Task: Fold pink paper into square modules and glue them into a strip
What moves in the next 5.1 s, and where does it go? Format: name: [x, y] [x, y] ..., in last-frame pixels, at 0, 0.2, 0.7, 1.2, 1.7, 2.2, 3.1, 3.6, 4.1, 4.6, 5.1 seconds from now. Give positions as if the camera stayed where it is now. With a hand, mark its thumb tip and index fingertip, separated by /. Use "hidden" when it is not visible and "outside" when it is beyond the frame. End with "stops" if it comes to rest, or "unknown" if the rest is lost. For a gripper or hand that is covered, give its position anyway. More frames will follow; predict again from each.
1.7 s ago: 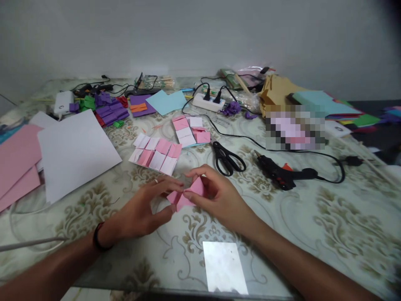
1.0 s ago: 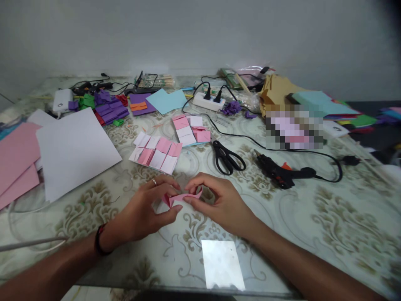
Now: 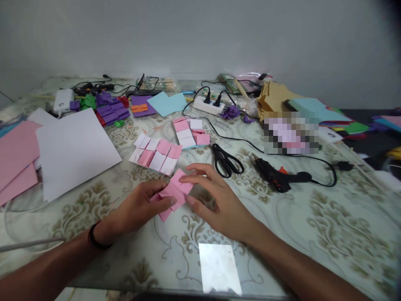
folded pink paper: [175, 193] [174, 197] [178, 200] [177, 197] [174, 190] [164, 189] [165, 198] [168, 199] [174, 191] [168, 192] [174, 223]
left hand: [177, 199]/[169, 206] [176, 203]/[170, 210] [178, 206]/[181, 191] [177, 196]/[172, 207] [167, 190]/[167, 187] [164, 188]/[164, 186] [160, 193]/[170, 186] [162, 198]/[164, 178] [163, 191]/[161, 175] [163, 187]/[163, 179] [164, 217]/[154, 209]
right hand: [190, 198]/[179, 184] [181, 206]/[176, 190] [184, 208]/[186, 203] [189, 200]/[183, 209] [173, 191]/[176, 180] [168, 190]/[166, 184] [173, 199]/[171, 187] [170, 195]/[171, 187] [174, 188]/[174, 184] [171, 193]/[176, 178] [170, 214]/[177, 192]

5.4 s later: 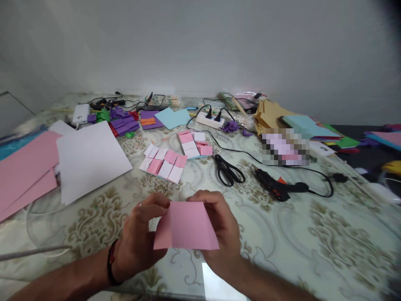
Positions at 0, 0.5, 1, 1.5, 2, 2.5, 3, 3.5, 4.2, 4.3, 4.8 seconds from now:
folded pink paper: [186, 226] [184, 229] [188, 207] [183, 205] [183, 218] [191, 211] [184, 199] [181, 202] [188, 200] [186, 200] [183, 201]
left hand: [171, 224]/[165, 214] [177, 217]/[168, 200] [178, 200]/[178, 192] [170, 197]/[173, 193] [176, 210]/[175, 203] [175, 198]/[179, 194] [172, 190]/[170, 194] [177, 192]/[178, 194] [180, 193]/[180, 193] [179, 193]/[179, 196] [173, 187]/[175, 196]
right hand: [182, 221]/[192, 204] [184, 224]/[196, 204] [187, 197]/[189, 189] [180, 200]/[185, 186] [184, 216]/[185, 205] [187, 208]/[188, 203] [199, 191]/[189, 182] [189, 192]/[187, 195] [191, 187]/[191, 190] stops

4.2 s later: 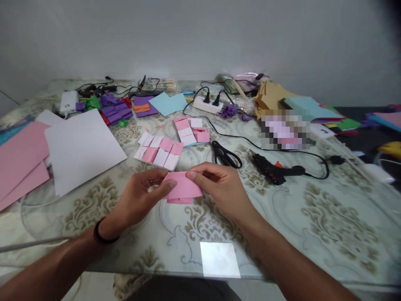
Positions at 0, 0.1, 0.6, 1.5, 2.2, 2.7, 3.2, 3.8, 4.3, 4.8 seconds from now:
folded pink paper: [182, 186] [181, 187] [177, 188] [179, 183] [173, 179] [162, 190] [160, 201] [161, 205] [159, 208] [164, 205]
left hand: [174, 181]/[175, 181] [173, 180]/[174, 184] [167, 175]/[169, 184] [171, 174]/[172, 182] [171, 182]/[174, 169] [169, 183]/[173, 184] [173, 195]/[179, 195] [178, 197]/[177, 194] [176, 198]/[179, 199] [173, 193]/[175, 192]
right hand: [185, 173]/[186, 177] [185, 173]/[185, 177] [184, 175]/[183, 178] [186, 171]/[186, 174] [186, 171]/[188, 176] [176, 184]/[178, 185] [179, 192]/[180, 197] [179, 192]/[180, 195] [180, 190]/[180, 191] [180, 204]/[188, 189]

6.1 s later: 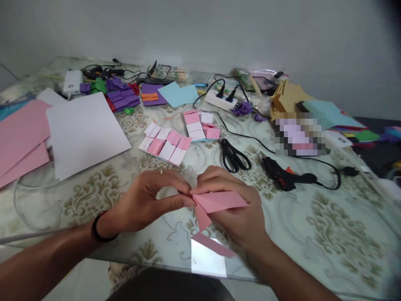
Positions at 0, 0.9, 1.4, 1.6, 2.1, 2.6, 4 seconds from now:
folded pink paper: [210, 209] [205, 215] [200, 213] [193, 207] [187, 183] [184, 184] [181, 176]
left hand: [195, 203]/[196, 201] [193, 203]/[196, 202] [188, 197]/[186, 199] [184, 187]/[182, 192] [183, 182]/[174, 191] [181, 173]/[163, 189] [177, 167]/[179, 164]
right hand: [193, 197]/[190, 195] [194, 200]/[198, 203] [203, 198]/[192, 197] [197, 197]/[191, 191] [194, 180]/[195, 180] [191, 176]/[192, 181] [190, 174]/[189, 179]

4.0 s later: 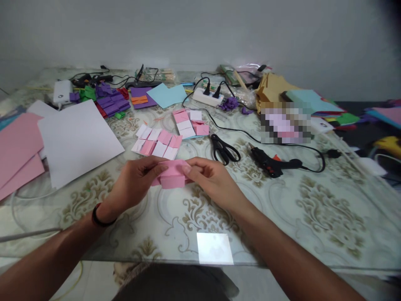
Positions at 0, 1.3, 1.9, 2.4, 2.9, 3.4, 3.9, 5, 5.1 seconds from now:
folded pink paper: [172, 173] [172, 175] [177, 179] [176, 191] [167, 193] [173, 203] [171, 194] [181, 192] [179, 190]
left hand: [168, 165]/[171, 162] [171, 169]/[174, 180] [175, 175]/[163, 182] [173, 174]/[169, 184] [168, 173]/[160, 188] [174, 182]/[166, 197] [168, 173]/[162, 188] [174, 175]/[173, 182] [173, 175]/[171, 180]
right hand: [179, 170]/[180, 176] [189, 169]/[188, 145] [180, 169]/[192, 179] [175, 174]/[179, 177] [179, 175]/[182, 181] [175, 184]/[178, 185] [186, 175]/[187, 173] [178, 176]/[179, 179] [177, 176]/[179, 180]

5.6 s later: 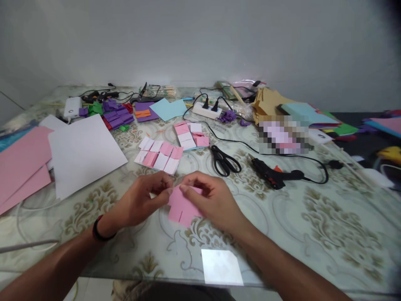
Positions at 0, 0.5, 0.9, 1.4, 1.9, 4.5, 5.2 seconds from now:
folded pink paper: [184, 206] [177, 192] [172, 198] [175, 201] [173, 200] stops
left hand: [171, 191]/[168, 195] [174, 186]/[169, 193] [169, 185]/[172, 183] [169, 191]/[172, 195] [177, 188]/[175, 195] [178, 197]/[176, 201] [177, 192]/[170, 198]
right hand: [181, 187]/[183, 189] [183, 179]/[188, 182] [182, 184]/[177, 181] [181, 186]/[180, 184] [179, 188]/[179, 191] [179, 187]/[188, 199] [177, 189]/[188, 201]

